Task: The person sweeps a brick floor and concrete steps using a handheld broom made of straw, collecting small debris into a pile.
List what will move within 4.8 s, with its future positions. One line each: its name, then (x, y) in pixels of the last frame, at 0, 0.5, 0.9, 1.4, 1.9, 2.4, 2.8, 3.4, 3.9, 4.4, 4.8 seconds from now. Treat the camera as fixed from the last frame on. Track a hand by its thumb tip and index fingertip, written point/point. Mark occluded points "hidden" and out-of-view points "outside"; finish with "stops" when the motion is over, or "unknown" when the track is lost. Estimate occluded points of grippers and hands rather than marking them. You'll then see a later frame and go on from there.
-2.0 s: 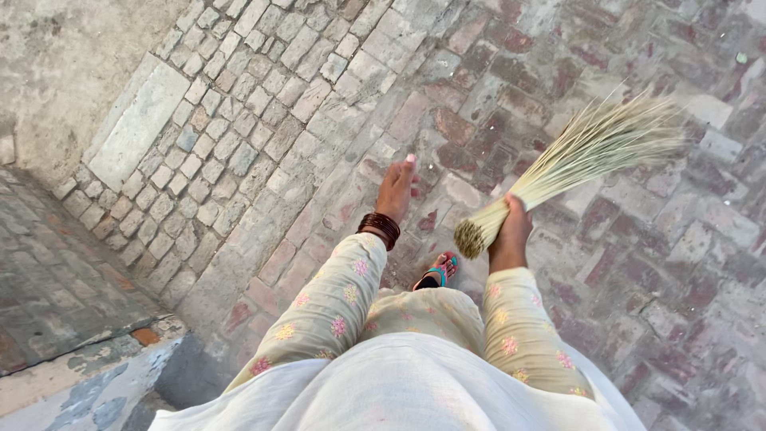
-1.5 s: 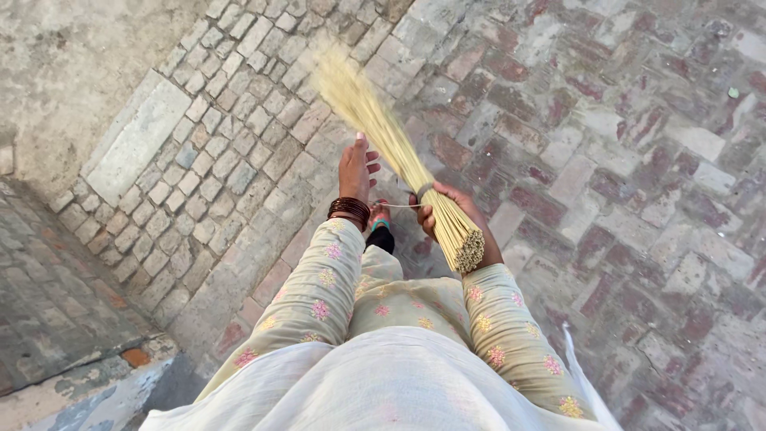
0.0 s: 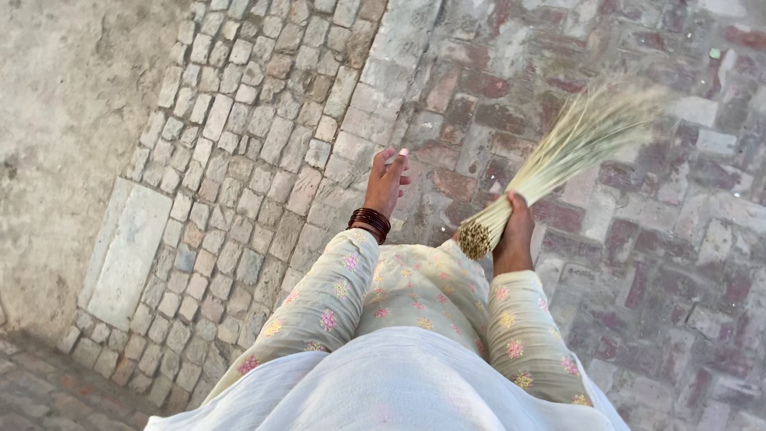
straw broom: (548, 171) (467, 85) (677, 38) outside outside outside outside outside outside outside outside
left hand: (403, 154)/(394, 152) (472, 60)/(462, 64) (549, 10)/(533, 19) outside outside outside outside outside outside outside outside
right hand: (511, 193)/(506, 190) (507, 115)/(486, 127) (649, 70)/(625, 77) outside outside outside outside outside outside outside outside

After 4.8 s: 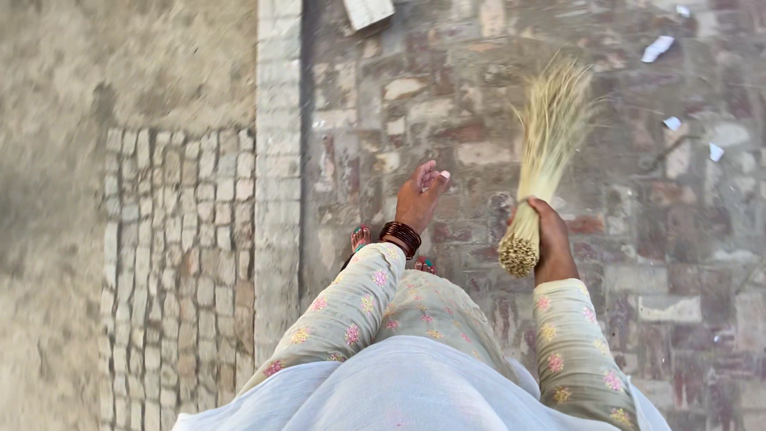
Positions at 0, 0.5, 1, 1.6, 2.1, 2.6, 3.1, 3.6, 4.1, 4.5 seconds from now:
straw broom: (545, 162) (529, 182) (642, 219) (518, 219) (610, 251) (553, 379) (693, 420) outside outside outside
left hand: (445, 175)/(433, 164) (545, 170)/(537, 153) (573, 211)/(582, 208) (482, 230)/(488, 219) (538, 254)/(558, 237) (562, 295)/(575, 283) (657, 428)/(674, 414) outside outside outside
right hand: (533, 199)/(520, 203) (548, 239)/(533, 239) (583, 235)/(584, 234) (490, 224)/(480, 221) (550, 268)/(548, 266) (524, 340)/(514, 335) (606, 421)/(608, 415) outside outside outside

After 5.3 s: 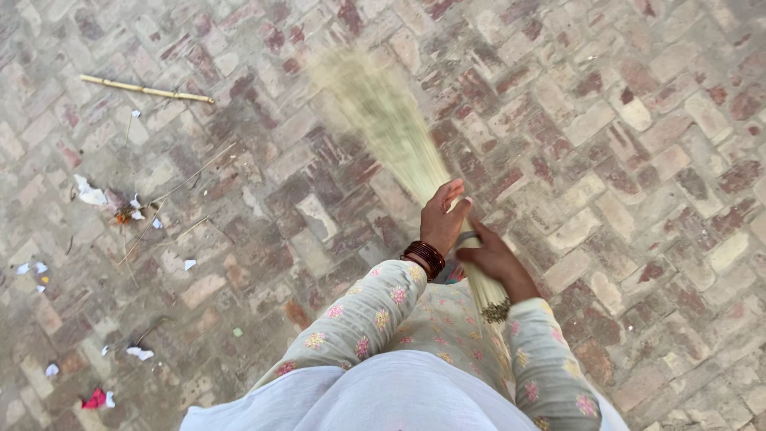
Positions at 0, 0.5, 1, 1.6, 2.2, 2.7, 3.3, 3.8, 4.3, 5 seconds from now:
straw broom: (413, 168) (614, 140) (466, 99) (736, 31) outside outside outside outside outside outside
left hand: (466, 202)/(458, 183) (504, 142)/(491, 130) (552, 90)/(534, 78) (592, 60)/(579, 48) outside outside outside outside outside outside
right hand: (458, 256)/(464, 219) (576, 190)/(580, 186) (524, 158)/(513, 139) (671, 82)/(679, 78) (522, 44)/(515, 29) outside outside outside outside outside

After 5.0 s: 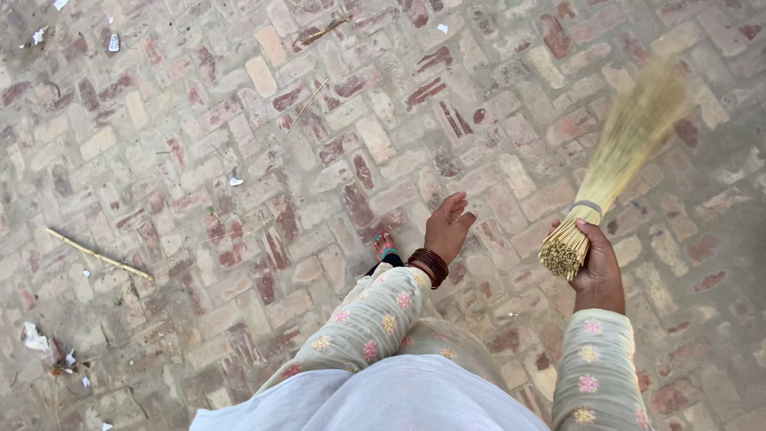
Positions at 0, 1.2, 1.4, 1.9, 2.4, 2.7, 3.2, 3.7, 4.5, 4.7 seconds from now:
straw broom: (610, 174) outside (491, 3) outside outside outside outside outside outside outside
brown twig: (323, 31) (323, 31) (323, 31) outside (176, 71) stops
left hand: (472, 213)/(463, 193) (468, 39)/(477, 42) (464, 37)/(472, 40) outside outside outside outside outside outside outside
right hand: (581, 220)/(574, 213) (456, 38)/(486, 46) (452, 28)/(460, 41) outside outside outside outside outside outside outside

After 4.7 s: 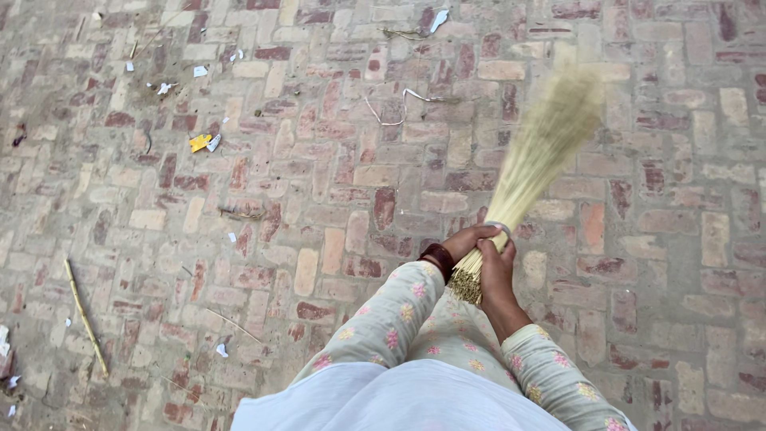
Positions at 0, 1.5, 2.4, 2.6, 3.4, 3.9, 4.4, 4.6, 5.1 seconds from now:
straw broom: (524, 180) (466, 123) (495, 18) (437, 9) outside outside outside outside outside
left hand: (496, 226)/(505, 232) (480, 153)/(487, 154) (494, 44)/(502, 48) (467, 25)/(470, 32) outside outside outside outside outside
right hand: (484, 241)/(497, 231) (489, 145)/(482, 158) (497, 25)/(497, 41) (483, 1)/(475, 18) outside outside unknown

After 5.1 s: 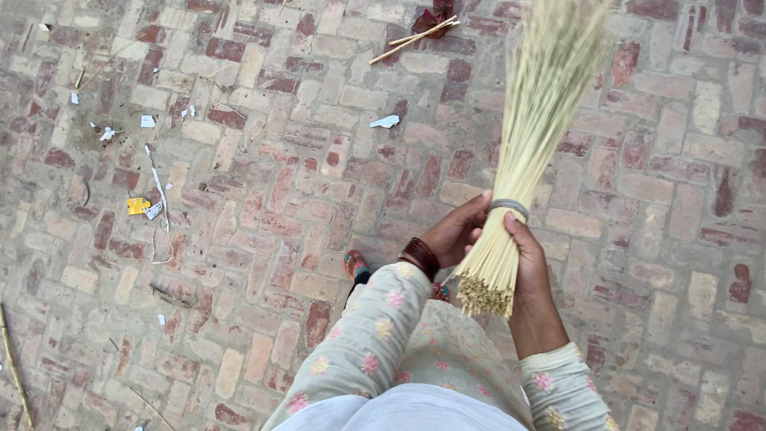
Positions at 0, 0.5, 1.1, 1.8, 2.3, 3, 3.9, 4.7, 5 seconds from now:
straw broom: (527, 156) (362, 186) (296, 101) (326, 169) (346, 71) (388, 38) outside outside outside
red cloth rag: (436, 17) (436, 17) (436, 17) (436, 17) (436, 17) (436, 17) (436, 17) outside outside
left hand: (491, 200)/(506, 220) (371, 206)/(382, 203) (312, 142)/(327, 149) (326, 140)/(331, 134) (326, 104)/(326, 94) (347, 35)/(345, 37) outside outside outside
right hand: (510, 216)/(486, 214) (384, 202)/(377, 207) (315, 143)/(312, 156) (336, 194)/(338, 200) (352, 131)/(369, 118) (401, 100)/(412, 83) (415, 14)/outside (353, 24)/(357, 13) outside

